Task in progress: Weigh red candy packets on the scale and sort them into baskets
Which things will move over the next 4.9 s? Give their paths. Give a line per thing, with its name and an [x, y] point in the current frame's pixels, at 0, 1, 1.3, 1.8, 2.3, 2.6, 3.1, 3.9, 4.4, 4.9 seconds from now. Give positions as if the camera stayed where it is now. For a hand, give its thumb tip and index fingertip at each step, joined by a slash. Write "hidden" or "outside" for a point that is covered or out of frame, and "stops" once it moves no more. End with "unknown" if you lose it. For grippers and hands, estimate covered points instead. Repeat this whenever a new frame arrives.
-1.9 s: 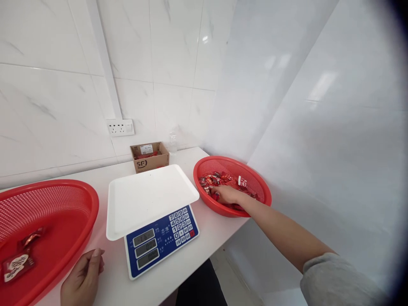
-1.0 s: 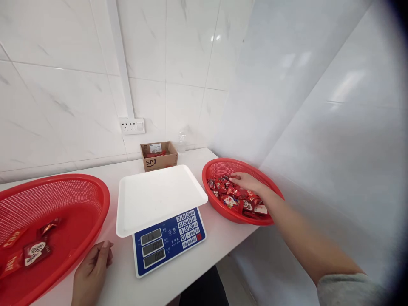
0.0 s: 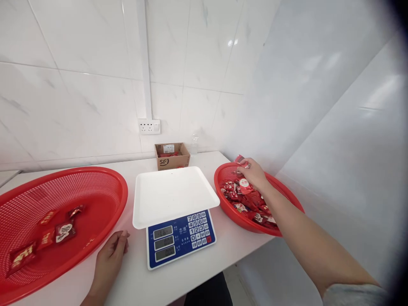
red candy packet with black and white print: [240, 160] [188, 176] [179, 178] [174, 184] stops
small red candy packet: [245, 165] [190, 181] [180, 184] [188, 186] stops
right hand: [239, 168]/[239, 164] [190, 185]/[189, 181] [182, 189]/[179, 184] [185, 190]/[186, 178] [177, 200]/[174, 195] [184, 208]/[182, 193] [190, 199]/[183, 191] [197, 194]/[197, 183] [221, 186]/[217, 177] [260, 199]/[252, 194]

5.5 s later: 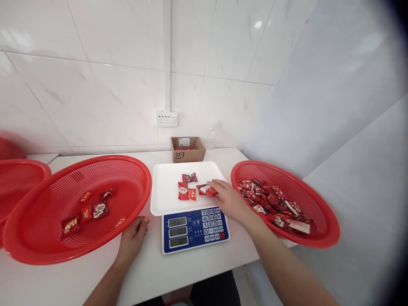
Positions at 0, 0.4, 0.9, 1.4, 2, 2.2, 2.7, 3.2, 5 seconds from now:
red candy packet with black and white print: [190, 178] [190, 178] [190, 178] [181, 178] [184, 182] stops
red snack packet with yellow lettering: [207, 190] [203, 180] [196, 188] [198, 189] stops
left hand: [149, 218]/[146, 230] [149, 218]/[146, 230] [149, 218]/[147, 230] [149, 219]/[148, 229] [148, 220]/[148, 228] [146, 230]/[147, 237] [199, 198]/[199, 190] [208, 197]/[202, 182] unknown
right hand: [215, 194]/[206, 183] [205, 184]/[203, 180] [195, 189]/[193, 183] [178, 193]/[177, 183] [254, 207]/[250, 203] [250, 209]/[249, 205] [250, 208]/[248, 207] [250, 209]/[247, 208] [251, 214]/[244, 205]

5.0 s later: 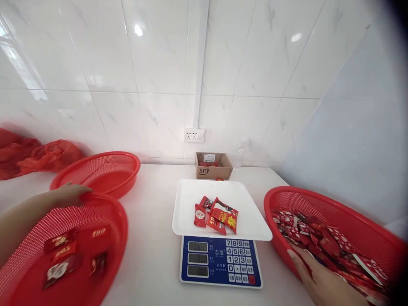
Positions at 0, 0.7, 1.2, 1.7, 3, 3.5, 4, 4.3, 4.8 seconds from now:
red plastic basket: [99, 176] [120, 180] [126, 200] stops
red candy packet with round white label: [200, 215] [200, 215] [200, 215] [200, 215] [201, 210] [153, 193] [150, 217] stops
small orange-red candy packet: [212, 221] [212, 221] [212, 221] [212, 221] [212, 221] [212, 221] [209, 218] [207, 217] [203, 214]
right hand: [295, 260]/[284, 245] [294, 260]/[287, 246] [292, 255]/[290, 248] stops

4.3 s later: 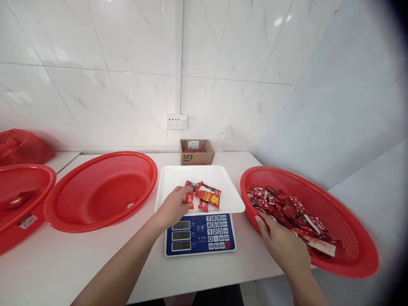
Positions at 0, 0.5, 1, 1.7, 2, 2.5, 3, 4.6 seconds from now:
small orange-red candy packet: [189, 199] [185, 197] [116, 182] [112, 192] stops
small red candy packet: [203, 206] [203, 206] [203, 206] [181, 197] [173, 194] [96, 208] stops
red snack packet with yellow lettering: [208, 196] [208, 196] [208, 196] [208, 196] [208, 196] [208, 196] [198, 190] [111, 211]
left hand: [187, 203]/[194, 191] [188, 197]/[186, 195] [127, 179]/[122, 181] [205, 202]/[201, 197] [172, 197]/[176, 192] [187, 198]/[194, 192] [187, 187]/[194, 186] [139, 232]/[144, 230]
right hand: [260, 218]/[258, 214] [260, 219]/[258, 213] [260, 219]/[259, 214] [261, 219]/[258, 213] [260, 219]/[258, 214] [259, 218]/[258, 213] [260, 218]/[258, 212] [135, 190]/[135, 174]

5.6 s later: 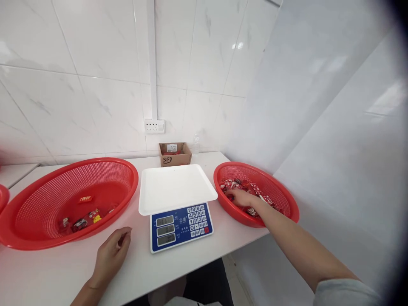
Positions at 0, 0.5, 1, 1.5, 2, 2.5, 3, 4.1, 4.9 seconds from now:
large red packet with cartoon print: hidden [237, 176] [181, 186] [183, 189] [184, 186] [184, 186] [179, 189] stops
red packet with round gold emblem: hidden hidden [169, 185] [163, 186] [161, 192] [162, 194] hidden [159, 190] [159, 190]
maroon candy packet with white lettering: hidden hidden [175, 168] [186, 175] [198, 174] [199, 187] [195, 186] stops
left hand: [128, 235]/[130, 231] [156, 205]/[157, 200] [174, 183]/[175, 176] [162, 183]/[162, 172] [163, 190]/[162, 183] [161, 189]/[163, 181] [178, 201]/[181, 190] [170, 206]/[175, 201] [136, 217]/[133, 230]

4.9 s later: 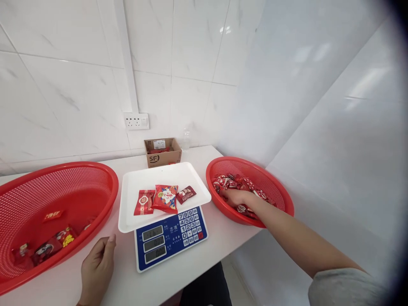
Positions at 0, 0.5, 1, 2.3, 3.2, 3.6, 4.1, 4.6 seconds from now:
large red packet with cartoon print: [166, 198] [166, 198] [166, 198] [166, 198] [158, 202] [162, 204] [166, 206] [169, 203]
red packet with round gold emblem: [145, 201] [145, 201] [145, 201] [145, 201] [145, 201] [138, 213] [148, 212] [148, 212]
maroon candy packet with white lettering: [186, 194] [186, 194] [186, 194] [186, 194] [186, 194] [186, 194] [186, 194] [163, 187]
small orange-red candy packet: hidden hidden [223, 170] [166, 181] [166, 181] [166, 181] [158, 181] [147, 192]
right hand: [222, 200]/[223, 197] [221, 196]/[221, 197] [220, 172]/[219, 174] [220, 189]/[215, 184] [149, 201]/[150, 186] [132, 236]/[130, 213] [147, 206]/[151, 186] [163, 192]/[165, 178]

